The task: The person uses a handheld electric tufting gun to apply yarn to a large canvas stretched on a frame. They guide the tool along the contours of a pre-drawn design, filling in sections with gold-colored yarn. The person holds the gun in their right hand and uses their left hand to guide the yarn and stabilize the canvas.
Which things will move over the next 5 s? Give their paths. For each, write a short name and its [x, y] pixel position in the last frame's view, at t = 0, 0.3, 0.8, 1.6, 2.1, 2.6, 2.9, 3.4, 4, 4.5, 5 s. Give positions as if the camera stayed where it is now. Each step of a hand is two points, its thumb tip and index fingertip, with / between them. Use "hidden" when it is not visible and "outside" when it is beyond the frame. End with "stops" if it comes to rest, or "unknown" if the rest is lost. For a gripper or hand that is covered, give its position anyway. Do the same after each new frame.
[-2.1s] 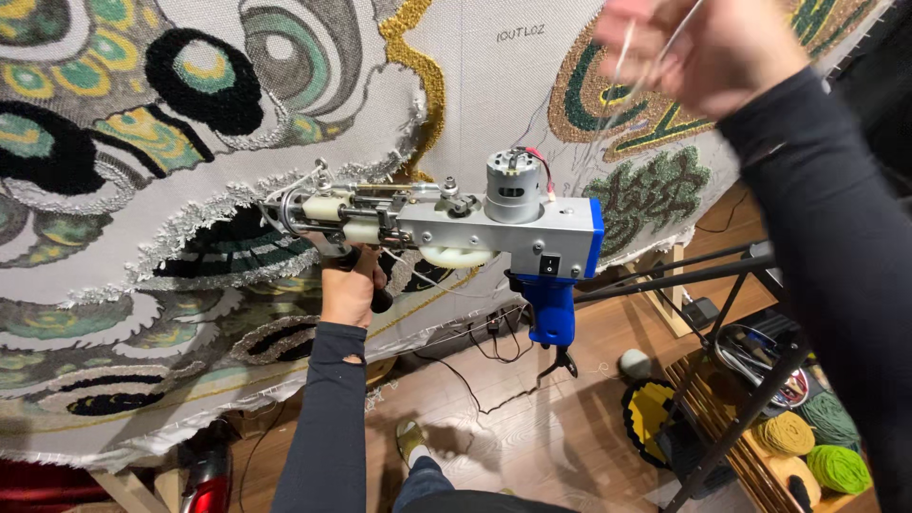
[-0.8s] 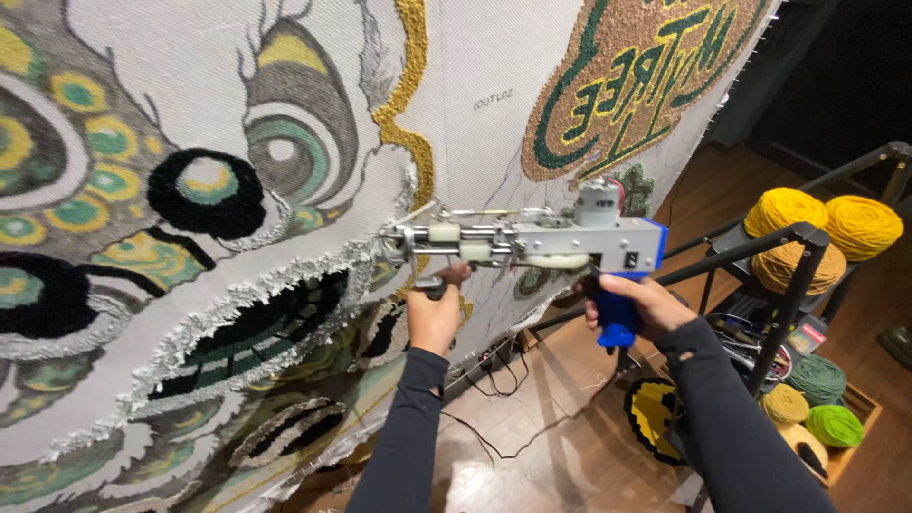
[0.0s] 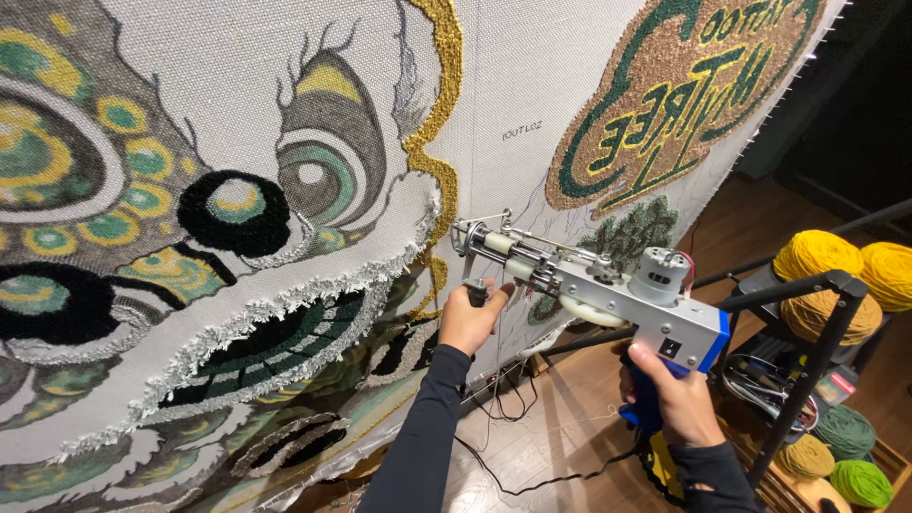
silver and blue electric tufting gun: [604, 296] [595, 291] [590, 287] [512, 283] [519, 282] [520, 285] [525, 282] [525, 279] [526, 276] [543, 270] [607, 277]
left hand: [507, 291]/[494, 284] [503, 289]/[490, 283] [500, 286]/[485, 285] [440, 275]/[419, 283] [408, 261]/[390, 258] [407, 255]/[390, 257] [408, 251]/[389, 249] [404, 247]/[385, 241] [403, 247]/[389, 244] [442, 254]/[422, 250] [507, 266]/[508, 262]
right hand: [635, 350]/[630, 352] [630, 343]/[629, 344] [625, 337]/[619, 339] [546, 343]/[551, 321] [529, 342]/[533, 344] [525, 344]/[530, 349] [527, 342]/[531, 353] [526, 338]/[532, 357] [528, 340]/[531, 351] [555, 340]/[560, 330] [646, 334]/[641, 345]

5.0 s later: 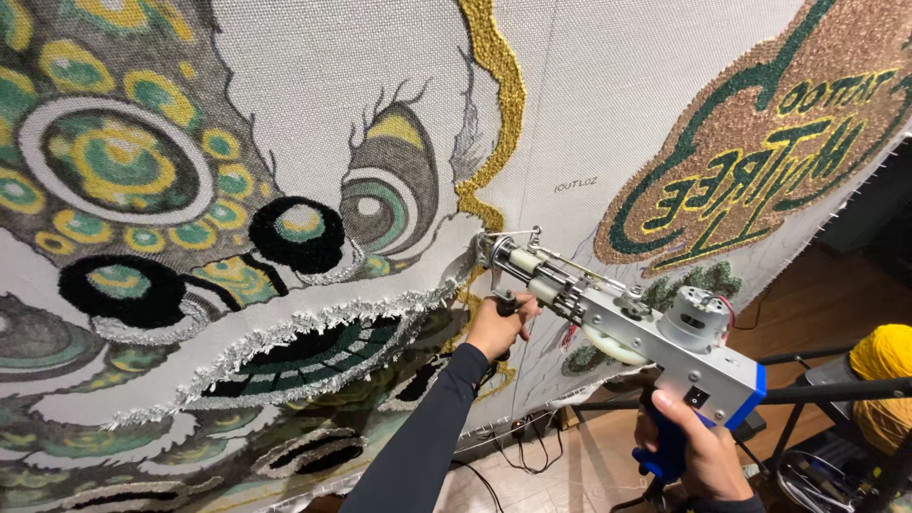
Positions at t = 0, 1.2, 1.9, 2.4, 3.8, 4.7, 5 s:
silver and blue electric tufting gun: [631, 332] [637, 352] [635, 343] [622, 337] [587, 329] [574, 319] [573, 315]
left hand: [534, 305]/[537, 302] [539, 332]/[530, 327] [466, 241]/[448, 255] [468, 243]/[450, 257] [513, 314]/[496, 305] [447, 287]/[435, 280] [444, 281]/[434, 276]
right hand: [662, 396]/[656, 407] [673, 414]/[647, 412] [664, 408]/[640, 403] [647, 400]/[622, 399] [601, 387]/[602, 395] [577, 373]/[575, 382] [575, 371]/[579, 384]

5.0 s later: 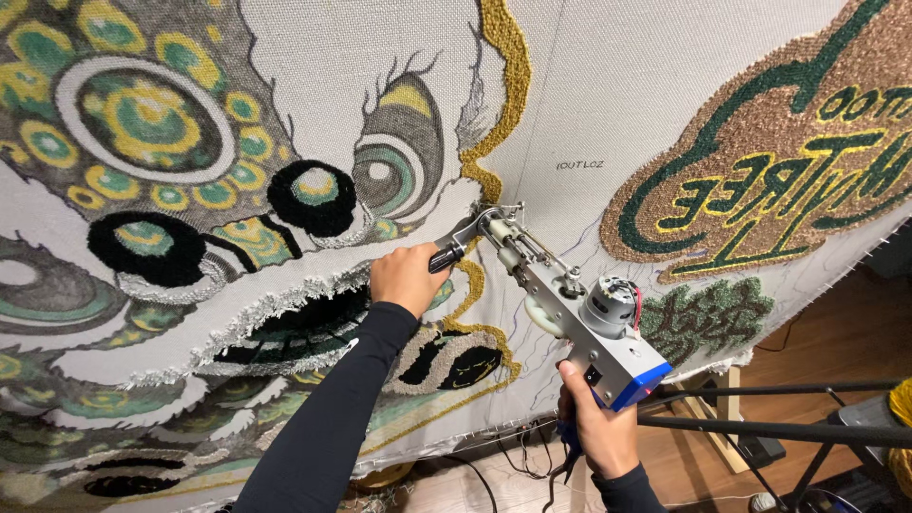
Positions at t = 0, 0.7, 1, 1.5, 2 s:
silver and blue electric tufting gun: [571, 312] [557, 300] [557, 301] [575, 304] [640, 329]
left hand: [447, 266]/[438, 261] [444, 267]/[433, 258] [442, 269]/[431, 260] [474, 278]/[464, 268] [543, 303]/[545, 300]
right hand: [567, 369]/[570, 382] [558, 377]/[566, 369] [559, 381]/[563, 363] [580, 383]/[588, 363] [666, 406]/[654, 405]

